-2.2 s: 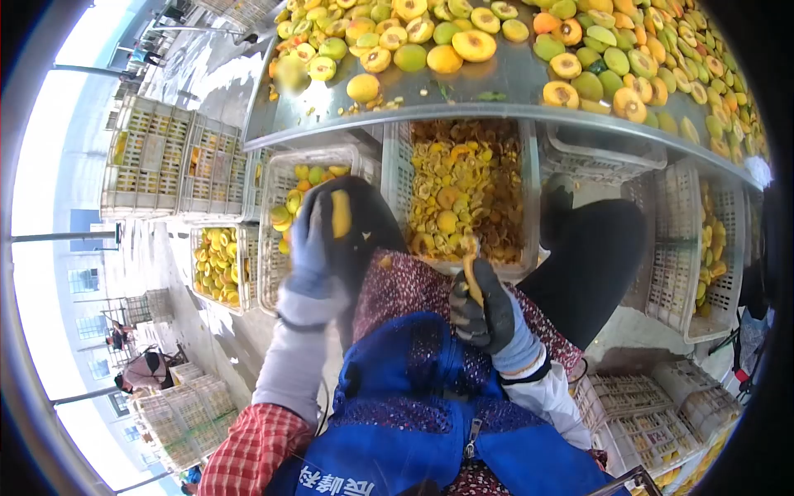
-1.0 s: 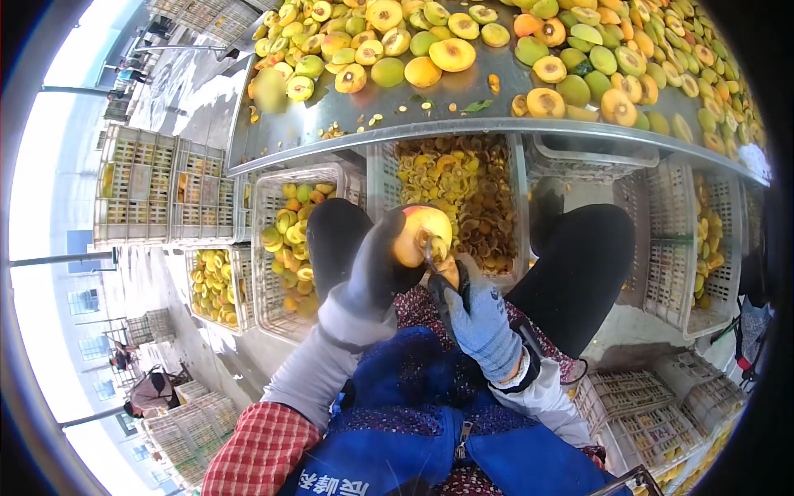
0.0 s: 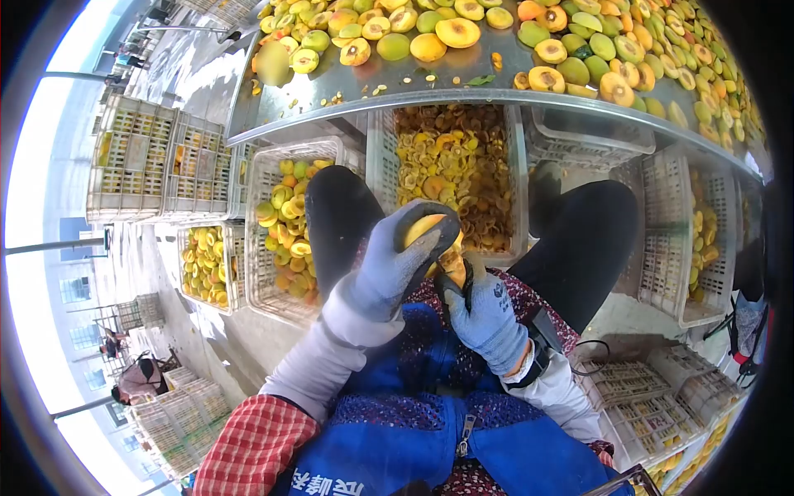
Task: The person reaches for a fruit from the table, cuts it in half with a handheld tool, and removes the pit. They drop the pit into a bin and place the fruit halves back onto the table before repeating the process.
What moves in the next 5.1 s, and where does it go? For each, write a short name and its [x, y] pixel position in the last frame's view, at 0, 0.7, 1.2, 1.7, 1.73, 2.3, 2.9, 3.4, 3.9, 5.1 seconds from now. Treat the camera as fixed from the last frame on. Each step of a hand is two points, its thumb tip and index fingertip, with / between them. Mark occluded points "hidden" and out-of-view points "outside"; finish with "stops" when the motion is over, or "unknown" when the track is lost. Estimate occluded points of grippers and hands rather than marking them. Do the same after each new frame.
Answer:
wooden-handled pitting tool: [453, 263] [453, 278] [457, 277] [451, 262] [454, 262] [463, 168] [466, 10] outside outside [430, 245]
orange-red peach half: [431, 236] [450, 244] [460, 240] [298, 224] [285, 213] hidden hidden hidden hidden hidden
left hand: [449, 232]/[451, 217] [465, 243]/[469, 221] [444, 210]/[459, 211] [285, 217]/[284, 206] [285, 225]/[276, 214] [329, 59]/[326, 53] outside outside [374, 16]/[370, 6] [384, 199]/[421, 195]
right hand: [444, 291]/[458, 258] [461, 277]/[447, 305] [473, 268]/[449, 299] [465, 259]/[445, 292] [466, 261]/[448, 292] [470, 180]/[461, 143] outside outside outside [430, 275]/[441, 233]

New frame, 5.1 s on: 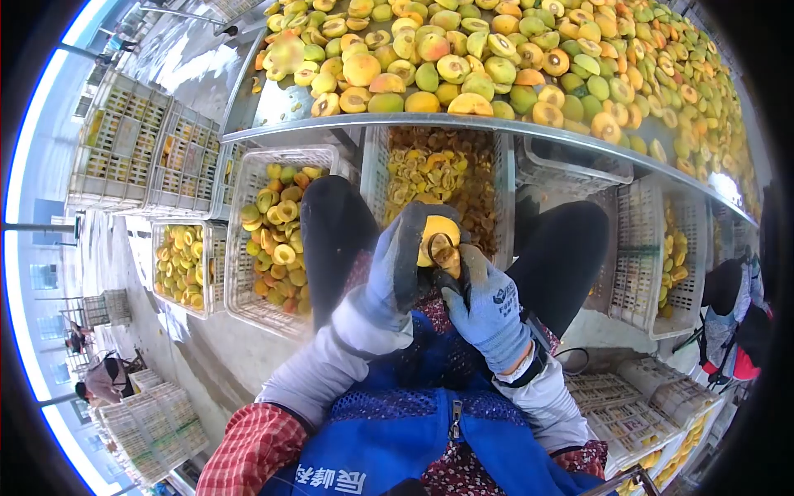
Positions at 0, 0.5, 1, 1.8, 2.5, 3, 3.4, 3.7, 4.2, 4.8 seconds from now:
wooden-handled pitting tool: [448, 259] [452, 274] [447, 277] [448, 282] [470, 254] [470, 228] [514, 212] [483, 217] [472, 242] [462, 261]
yellow-orange peach half: [437, 239] [455, 244] [448, 249] [453, 258] [328, 208] hidden hidden hidden hidden hidden
orange peach half: [422, 103] [422, 103] [422, 103] [422, 103] [422, 103] [427, 101] [423, 98] [458, 188] [459, 221] [451, 235]
left hand: [415, 214]/[444, 213] [438, 235]/[450, 224] [441, 226]/[449, 224] [452, 242]/[454, 234] [316, 205]/[313, 187] [431, 103]/[409, 95] [443, 102]/[430, 86] [448, 170]/[464, 150] [463, 205]/[467, 188] [470, 226]/[474, 219]
right hand: [446, 287]/[459, 248] [436, 304]/[447, 272] [458, 271]/[444, 297] [453, 289]/[438, 303] [475, 257]/[459, 269] [471, 233]/[456, 249] [515, 211]/[497, 224] [487, 238]/[493, 215] [462, 263]/[478, 238] [454, 283]/[465, 254]

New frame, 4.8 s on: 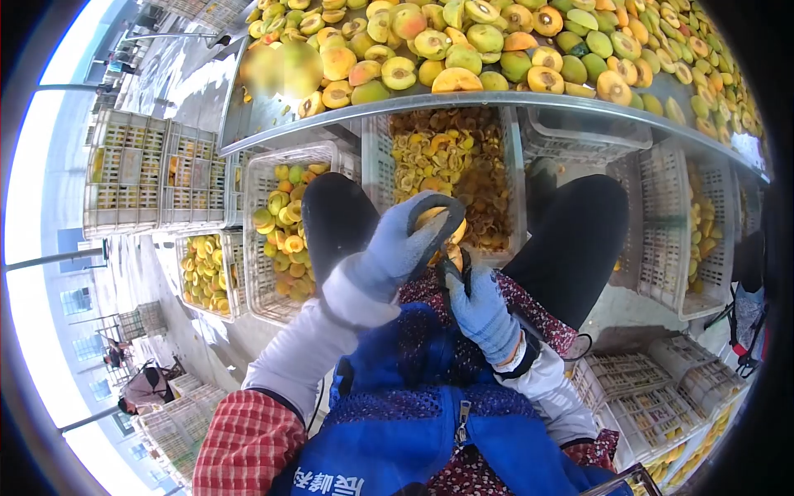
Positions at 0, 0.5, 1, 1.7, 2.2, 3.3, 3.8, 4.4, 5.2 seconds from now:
wooden-handled pitting tool: [454, 255] [452, 268] [431, 283] [465, 279] [469, 253] [465, 220] [448, 246] [445, 263] [463, 253]
orange peach half: [442, 227] [451, 233] [438, 242] [421, 238] hidden hidden hidden hidden hidden
large orange peach half: [457, 81] [457, 81] [457, 81] [457, 81] [457, 81] [454, 177] [430, 222] [441, 232] [264, 219]
left hand: [453, 219]/[461, 210] [460, 229]/[469, 207] [448, 236]/[456, 215] [412, 212]/[446, 211] [278, 213]/[262, 202] [449, 175]/[437, 141] [411, 202]/[417, 181] [441, 226]/[444, 200] [277, 214]/[258, 203]
right hand: [448, 280]/[456, 248] [442, 295]/[442, 269] [439, 269]/[428, 302] [474, 259]/[447, 296] [478, 242]/[456, 269] [466, 245]/[485, 208] [441, 269]/[461, 246] [444, 284]/[435, 283] [476, 236]/[453, 269]

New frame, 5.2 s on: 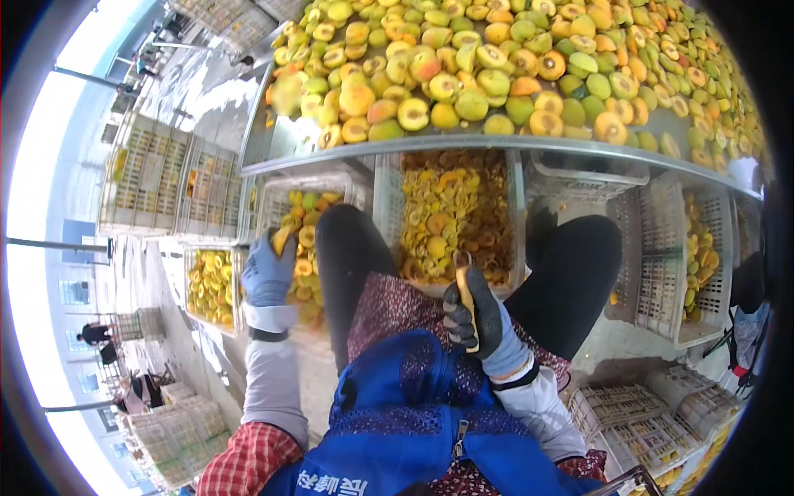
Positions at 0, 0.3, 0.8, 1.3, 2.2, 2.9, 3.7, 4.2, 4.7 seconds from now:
wooden-handled pitting tool: [463, 281] [472, 258] [495, 228] [472, 250] [457, 295] [447, 302] [462, 282] [488, 248] [470, 265]
yellow-green peach half: [413, 114] [413, 114] [438, 170] [428, 253] [440, 268] [453, 272] hidden hidden hidden
yellow peach half: [445, 87] [445, 87] [445, 87] [445, 87] [445, 87] [445, 87] [445, 87] [445, 87] [454, 204]
left hand: [295, 236]/[278, 224] [400, 129]/[383, 113] [444, 159]/[429, 149] [417, 221]/[445, 228] [453, 261]/[455, 248] [449, 252]/[460, 253] [285, 231]/[269, 223] [430, 124]/[424, 93] [438, 213]/[440, 182]
right hand: [476, 266]/[453, 295] [485, 245]/[460, 270] [486, 233]/[474, 236] [461, 275]/[467, 242] [444, 316]/[447, 300] [462, 290]/[439, 318] [472, 275]/[449, 302] [499, 237]/[476, 257] [475, 225]/[463, 231]

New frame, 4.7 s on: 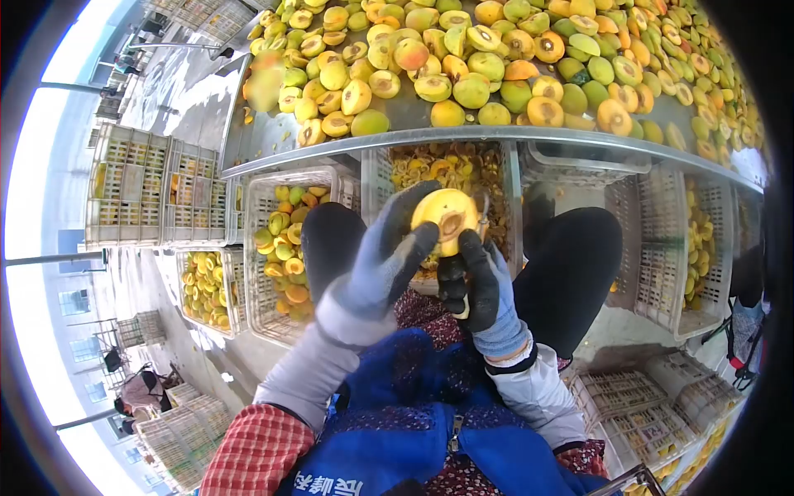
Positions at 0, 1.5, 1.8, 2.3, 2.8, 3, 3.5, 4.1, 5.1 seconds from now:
wooden-handled pitting tool: [464, 279] [447, 300] [443, 300] [444, 299] [444, 297] [443, 302] [441, 312] [437, 322] [442, 275]
yellow peach half: [444, 221] [430, 268] [428, 268] [442, 264] [432, 255] [442, 255] [450, 263] [458, 273] hidden
left hand: [427, 228]/[429, 189] [441, 270]/[441, 256] [429, 264]/[431, 252] [448, 268]/[450, 251] [441, 280]/[455, 251] [449, 281]/[452, 242] [451, 279]/[450, 249] [450, 277]/[458, 259] [298, 205]/[293, 201]
right hand: [469, 235]/[456, 240] [438, 324]/[439, 299] [442, 322]/[434, 303] [445, 305]/[426, 313] [436, 316]/[427, 302] [436, 318]/[430, 297] [437, 318]/[431, 320] [454, 307]/[431, 340] [455, 270]/[437, 298]

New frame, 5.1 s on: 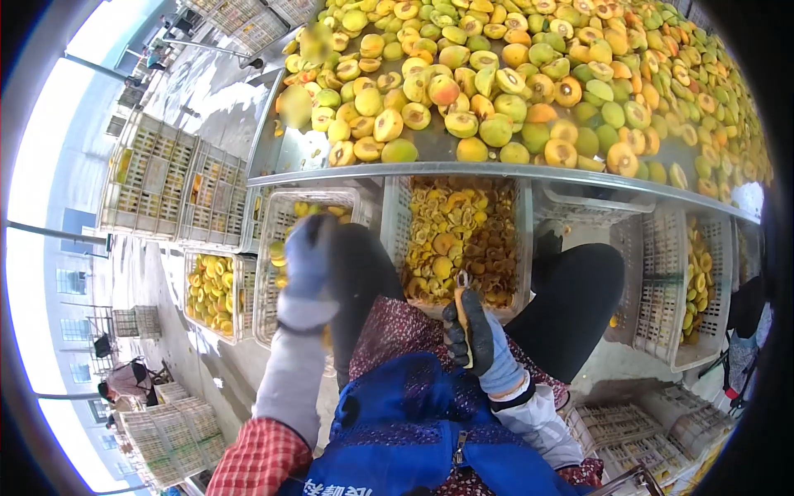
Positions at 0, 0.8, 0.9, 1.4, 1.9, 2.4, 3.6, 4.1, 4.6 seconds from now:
wooden-handled pitting tool: [460, 296] [504, 286] [513, 282] [486, 311] [496, 305] [467, 323] [471, 330] [466, 338] [469, 328]
green peach half: [399, 153] [418, 131] [450, 160] [455, 291] [460, 308] [452, 309] [454, 302] [471, 302] [463, 296]
left hand: [328, 220]/[323, 216] [428, 144]/[414, 130] [446, 172]/[446, 145] [447, 276]/[459, 258] [435, 286]/[461, 275] [451, 295]/[459, 281] [469, 305]/[472, 288] [478, 300]/[486, 284] [448, 275]/[468, 282]
right hand: [473, 292]/[454, 317] [511, 285]/[488, 301] [518, 289]/[492, 297] [470, 331]/[485, 305] [484, 313]/[480, 307] [462, 344]/[477, 321] [459, 353]/[459, 322] [479, 325]/[455, 354] [481, 320]/[454, 345]

